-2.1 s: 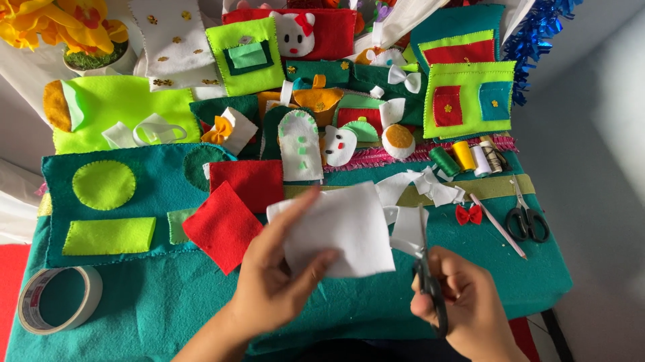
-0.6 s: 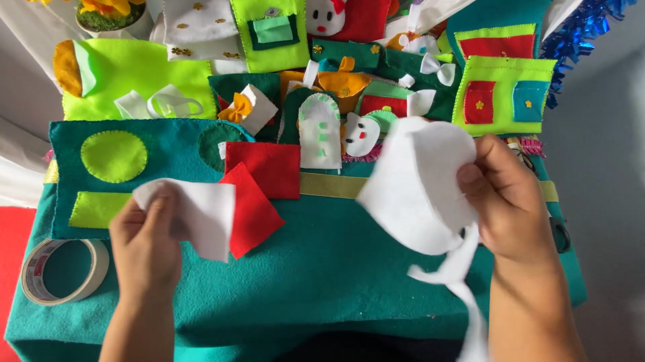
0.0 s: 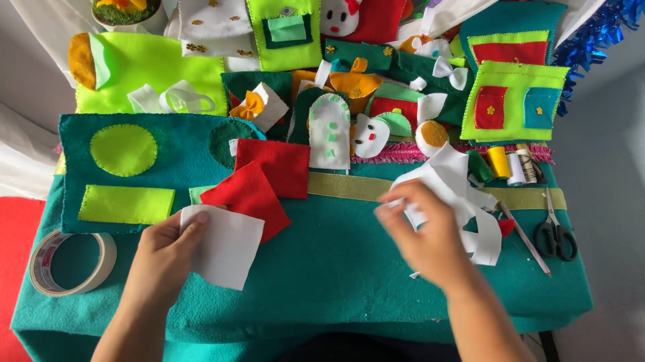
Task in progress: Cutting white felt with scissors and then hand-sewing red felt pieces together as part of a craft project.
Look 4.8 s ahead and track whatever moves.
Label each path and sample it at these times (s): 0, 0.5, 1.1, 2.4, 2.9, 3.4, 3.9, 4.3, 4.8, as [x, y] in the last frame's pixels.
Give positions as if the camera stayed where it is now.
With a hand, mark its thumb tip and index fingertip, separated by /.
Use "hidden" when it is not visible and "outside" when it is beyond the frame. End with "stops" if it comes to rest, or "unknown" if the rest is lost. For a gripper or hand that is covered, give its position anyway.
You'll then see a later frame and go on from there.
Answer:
white felt square: [224, 244] [249, 271] [338, 189] hidden [356, 194] hidden hidden hidden [344, 194]
red felt square: [248, 200] [273, 210] [388, 194] [364, 206] [416, 170] [361, 191] [367, 188] [367, 185] [356, 209]
left hand: [202, 215]/[216, 210] [228, 234]/[251, 230] [329, 158]/[344, 166] [342, 180]/[358, 179] [347, 190]/[354, 167] [301, 162]/[358, 159] [321, 169]/[347, 151] [343, 183]/[350, 162] [360, 199]/[362, 170]
right hand: [382, 209]/[381, 204] [295, 224]/[286, 224] [379, 197]/[383, 173] [381, 198]/[381, 191] [423, 178]/[434, 176] [373, 208]/[379, 202] [378, 207]/[385, 200] [383, 213]/[400, 207] [353, 196]/[356, 194]

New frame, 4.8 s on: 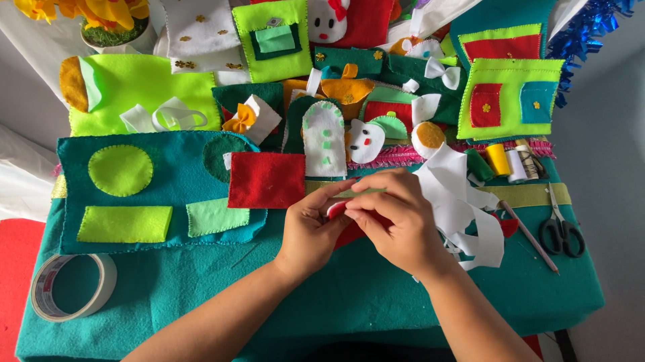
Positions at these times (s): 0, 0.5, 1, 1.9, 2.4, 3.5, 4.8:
white felt square: [339, 205] [345, 191] [342, 189] [351, 192] [351, 200] hidden [356, 193]
red felt square: [349, 223] [354, 216] [360, 214] [368, 227] [369, 230] [374, 236] [362, 210]
left hand: [356, 209]/[356, 179] [334, 198]/[361, 195] [329, 196]/[348, 177] [353, 215]/[361, 186] [355, 211]/[366, 187] [360, 222]/[371, 206] [351, 206]/[360, 189]
right hand: [348, 208]/[350, 206] [363, 194]/[362, 187] [372, 197]/[373, 188] [366, 194]/[367, 189] [358, 199]/[359, 194] [363, 207]/[358, 198] [380, 200]/[381, 193]

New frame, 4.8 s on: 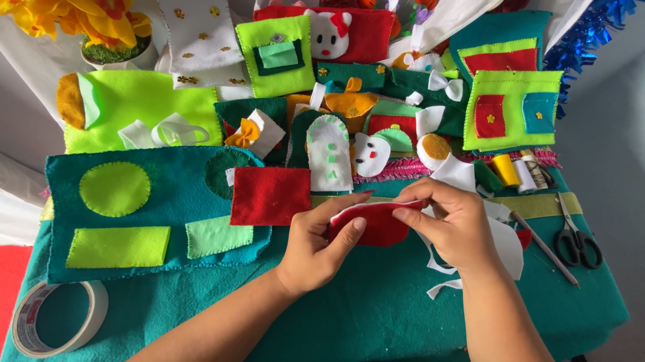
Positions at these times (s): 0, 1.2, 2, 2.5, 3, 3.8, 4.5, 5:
white felt square: [368, 205] [373, 192] [374, 214] hidden hidden hidden hidden hidden
red felt square: [375, 223] [377, 223] [371, 242] [359, 232] [360, 235] [387, 214] [381, 238] [373, 242]
large white felt offcut: [478, 209] [478, 209] [478, 209] [478, 209] [478, 209] [478, 209] [478, 209] [453, 218]
left hand: [364, 218]/[372, 200] [347, 205]/[361, 214] [347, 218]/[352, 215] [327, 193]/[333, 202] [334, 191]/[342, 204] [367, 229]/[364, 195] [367, 252]/[357, 208] [368, 260]/[354, 207]
right hand: [392, 213]/[394, 205] [411, 201]/[395, 196] [378, 233]/[388, 220] [416, 195]/[401, 199] [436, 191]/[415, 188] [392, 195]/[388, 190] [588, 278]/[580, 277] [489, 255]/[496, 229]

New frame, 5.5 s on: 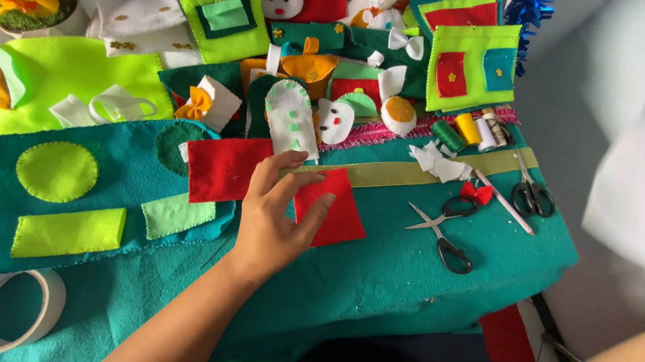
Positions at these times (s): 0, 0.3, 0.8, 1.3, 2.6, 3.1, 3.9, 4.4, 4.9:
large white felt offcut: [464, 224] [492, 249] [359, 272] [336, 324] [439, 211] [439, 211] [435, 210] [469, 200] [509, 189]
small red bow: [476, 193] [476, 193] [476, 193] [474, 170] [345, 158] stops
left hand: [331, 196]/[321, 179] [372, 308]/[379, 217] [351, 242]/[363, 222] [334, 329]/[367, 309] [334, 282]/[382, 253] [319, 317]/[366, 313] stops

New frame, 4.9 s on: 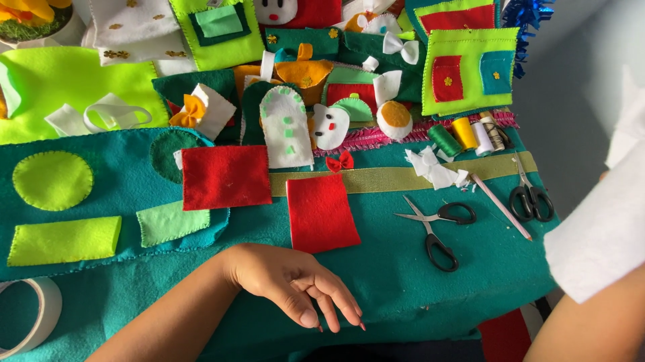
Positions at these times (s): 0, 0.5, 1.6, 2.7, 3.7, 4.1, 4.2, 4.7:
red felt square: [321, 212] [321, 212] [289, 172] [259, 159] [264, 163] stops
large white felt offcut: [500, 195] [553, 180] [442, 202] [482, 237] stops
bunch of small white felt scraps: [432, 169] [432, 169] hidden [435, 161] [420, 178] stops
left hand: [311, 322]/[357, 319] [310, 324]/[355, 321] [270, 172]/[231, 126] [231, 157]/[242, 148] [237, 160]/[250, 153] stops

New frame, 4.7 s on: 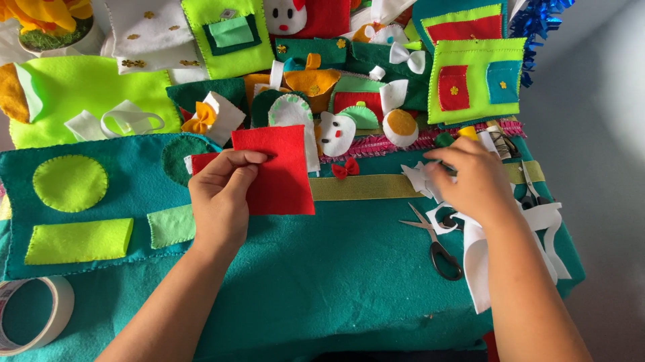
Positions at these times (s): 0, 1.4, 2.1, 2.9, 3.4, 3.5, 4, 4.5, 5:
red felt square: [275, 170] [347, 222] stops
sewing needle with green thread: hidden hidden hidden [230, 253] [239, 239] [240, 239] [282, 267] [313, 283] [336, 289]
left hand: [248, 167]/[260, 159] [205, 267]/[195, 258] [215, 261]/[222, 242] [213, 252]/[221, 220] [217, 239]/[219, 216] [219, 241]/[219, 215] [265, 269]/[275, 239] [293, 284]/[311, 255] [313, 288]/[337, 258]
right hand: [430, 170]/[426, 163] [574, 233]/[567, 232] [507, 221]/[505, 217] [432, 260]/[418, 262] [554, 213]/[554, 234] [549, 221]/[554, 215] [377, 265]/[371, 255] [417, 220]/[397, 210] [412, 274]/[403, 232]

